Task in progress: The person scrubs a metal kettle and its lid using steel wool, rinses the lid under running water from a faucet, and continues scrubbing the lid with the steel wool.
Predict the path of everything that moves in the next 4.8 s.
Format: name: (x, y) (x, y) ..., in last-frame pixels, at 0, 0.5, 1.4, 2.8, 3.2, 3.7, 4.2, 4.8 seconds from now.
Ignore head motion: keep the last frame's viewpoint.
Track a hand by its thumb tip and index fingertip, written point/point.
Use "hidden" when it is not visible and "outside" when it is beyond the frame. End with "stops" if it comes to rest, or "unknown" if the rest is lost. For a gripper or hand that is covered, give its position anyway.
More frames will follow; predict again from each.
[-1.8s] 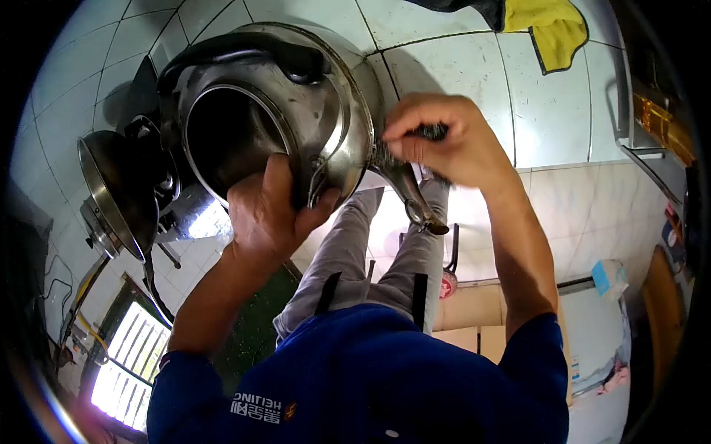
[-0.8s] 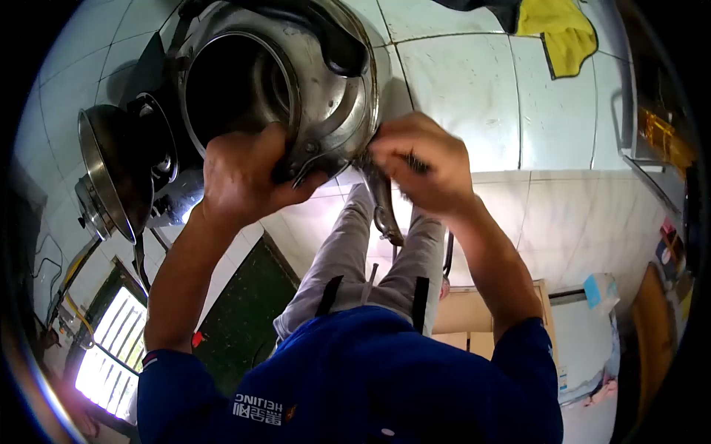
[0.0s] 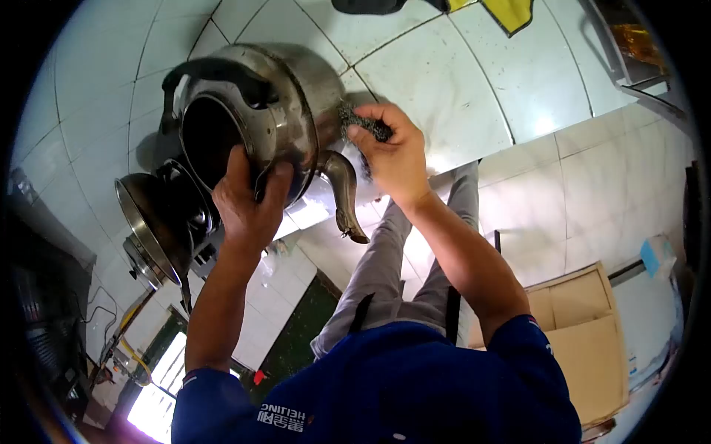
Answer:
steel kettle with black handle: (264, 124) (211, 190) outside outside outside outside outside outside
steel wool scourer: (364, 124) (241, 256) hidden outside outside outside outside outside
left hand: (286, 163)/(264, 152) (183, 293)/(181, 239) outside outside outside outside outside outside
right hand: (346, 137)/(352, 116) (275, 274)/(254, 264) outside outside outside outside outside outside

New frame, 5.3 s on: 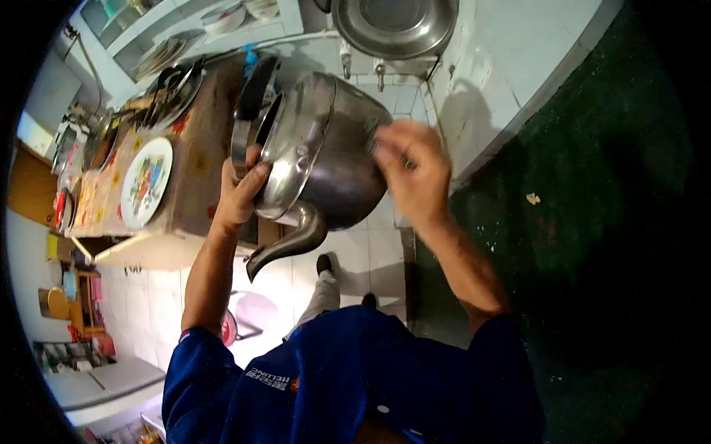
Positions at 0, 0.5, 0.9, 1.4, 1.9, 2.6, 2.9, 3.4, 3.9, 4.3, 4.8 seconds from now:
steel kettle with black handle: (322, 152) (322, 127) (346, 109) (375, 113) (372, 131) (367, 117) (371, 128) (368, 124) stops
steel wool scourer: (389, 150) (377, 129) (394, 125) (414, 127) (396, 125) (412, 154) (413, 164) (407, 162) (405, 155) (364, 113) (341, 52)
steel kettle lid with black knob: (270, 117) (270, 117) (270, 117) (270, 117) (270, 117) (270, 117) (270, 117) (270, 117) (269, 116) (293, 86) (309, 53)
left hand: (262, 167)/(269, 166) (281, 122)/(283, 135) (317, 113)/(314, 124) (359, 119)/(360, 125) (356, 130)/(360, 136) (391, 129)/(385, 124) (391, 148)/(392, 145) (373, 146)/(372, 139) (277, 126)/(274, 119) (281, 95)/(281, 99) (297, 71)/(295, 75)
right hand: (382, 152)/(382, 136) (374, 126)/(381, 113) (392, 117)/(397, 115) (411, 119)/(414, 122) (389, 125)/(392, 121) (410, 144)/(414, 143) (409, 153)/(410, 155) (403, 151)/(406, 152) (403, 139)/(407, 144) (364, 100)/(371, 100) (325, 63)/(342, 42)

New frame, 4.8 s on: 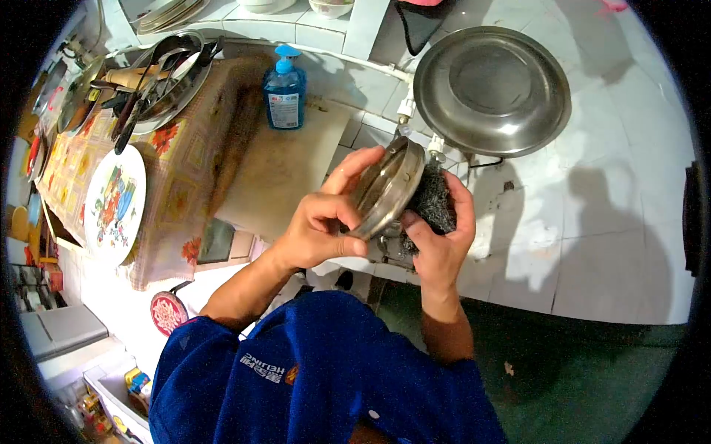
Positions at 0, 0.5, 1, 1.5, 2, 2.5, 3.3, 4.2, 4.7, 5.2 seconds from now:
steel wool scourer: (431, 204) (470, 217) (399, 209) (387, 219) (416, 212) (414, 214) (389, 200) (375, 220) (396, 200) (383, 192)
steel kettle lid with black knob: (387, 189) (420, 213) (353, 187) (321, 146) (370, 181) (400, 176) (365, 165) (370, 184) (371, 182) (362, 173)
left hand: (362, 251)/(352, 233) (427, 288)/(408, 141) (348, 204)/(334, 127) (291, 135)/(287, 127) (356, 187)/(333, 170) (359, 225)/(365, 166) (349, 153)/(358, 128) (353, 159)/(370, 154) (358, 167)/(360, 144) (352, 158)/(355, 137)
right hand: (402, 215)/(438, 175) (446, 227)/(472, 182) (374, 222)/(407, 175) (411, 200)/(399, 181) (433, 203)/(417, 176) (406, 198)/(411, 167) (365, 217)/(423, 163) (351, 224)/(366, 197) (396, 187)/(394, 169) (388, 171)/(379, 164)

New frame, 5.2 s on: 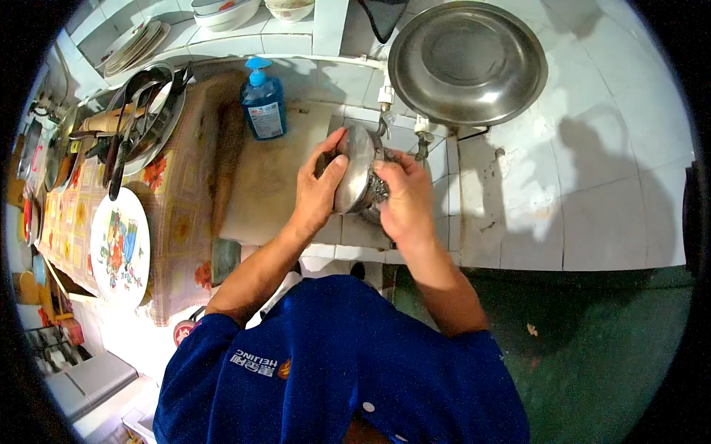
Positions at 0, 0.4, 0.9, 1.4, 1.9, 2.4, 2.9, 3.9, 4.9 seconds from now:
steel wool scourer: (380, 184) (385, 182) (382, 183) (407, 169) (428, 168) (383, 140) (374, 160) (419, 157) (360, 168)
steel kettle lid with black knob: (355, 169) (356, 167) (355, 164) (349, 159) (363, 179) (363, 187) (354, 184) (362, 158) (362, 182)
left hand: (343, 157)/(342, 135) (347, 160)/(347, 131) (350, 159)/(344, 129) (356, 160)/(322, 122) (320, 154)/(344, 143) (329, 159)/(346, 173) (309, 142)/(338, 153) (322, 146)/(331, 139) (352, 152)/(362, 147)
right hand: (381, 163)/(370, 158) (386, 158)/(374, 155) (382, 156)/(374, 155) (413, 170)/(417, 158) (413, 177)/(430, 154) (367, 153)/(376, 137) (378, 173)/(382, 161) (399, 169)/(413, 154) (374, 172)/(363, 159)

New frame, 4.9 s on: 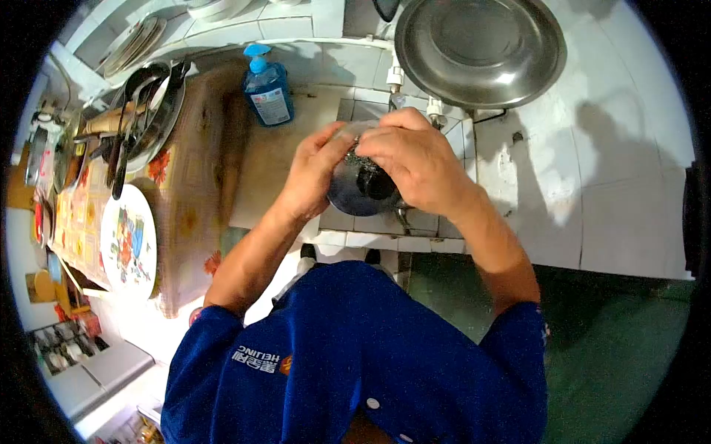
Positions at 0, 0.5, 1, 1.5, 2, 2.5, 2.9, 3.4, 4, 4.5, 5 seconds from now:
steel wool scourer: (360, 159) (363, 161) (349, 186) (384, 169) (362, 180) (384, 165) (376, 171) (362, 190) (398, 182) (483, 178) (457, 185)
steel kettle lid with black knob: (364, 172) (364, 168) (363, 135) (348, 122) (341, 122) (343, 119) (338, 121) (340, 134) (337, 136) (351, 141) (366, 150)
left hand: (352, 140)/(365, 134) (349, 138)/(362, 133) (319, 120)/(325, 111) (302, 125)/(320, 112) (290, 130)/(321, 112) (298, 131)/(329, 113) (282, 132)/(317, 108) (286, 142)/(320, 116) (280, 145)/(316, 120) (271, 146)/(309, 123) (289, 163)/(332, 134)
right hand: (376, 162)/(361, 149) (377, 162)/(371, 156) (363, 199)/(369, 198) (380, 166)/(388, 161) (371, 183)/(370, 183) (386, 173)/(393, 170) (377, 177)/(383, 180) (381, 198)/(382, 199) (383, 193)/(387, 193) (504, 168)/(523, 152) (435, 183)/(476, 125)

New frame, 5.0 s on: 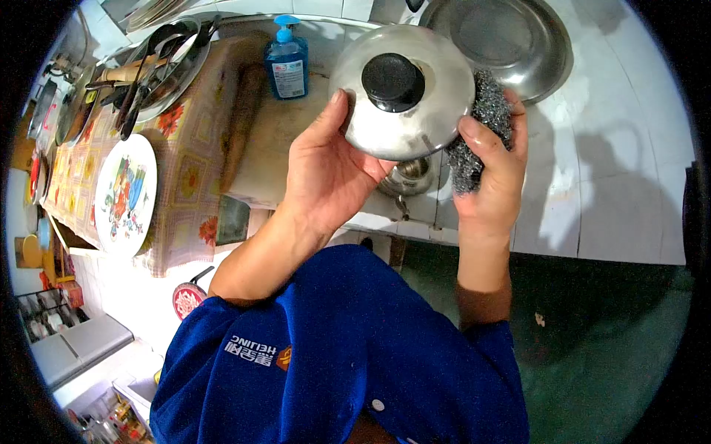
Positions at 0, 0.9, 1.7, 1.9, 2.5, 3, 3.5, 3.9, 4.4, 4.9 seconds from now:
steel wool scourer: (480, 131) (444, 126) (373, 127) (461, 118) (392, 96) (380, 105) (465, 103) (461, 109) (408, 121) (401, 121)
steel kettle lid with black knob: (401, 92) (384, 103) (379, 86) (377, 86) (376, 92) (373, 97) (384, 107) (390, 121) (372, 129) (377, 123)
left hand: (329, 92)/(370, 77) (346, 75)/(368, 72) (343, 84)/(350, 73) (338, 82)/(342, 68) (346, 96)/(342, 77) (358, 98)/(350, 85) (367, 104)/(359, 94) (381, 132)/(367, 102) (370, 146)/(360, 107) (374, 140)/(365, 102)
right hand: (464, 122)/(495, 86) (418, 138)/(453, 96) (379, 149)/(383, 137) (443, 121)/(465, 105) (394, 122)/(399, 100) (385, 127)/(381, 114) (448, 99)/(455, 86) (450, 113)/(446, 91) (414, 112)/(412, 107) (406, 107)/(408, 99)

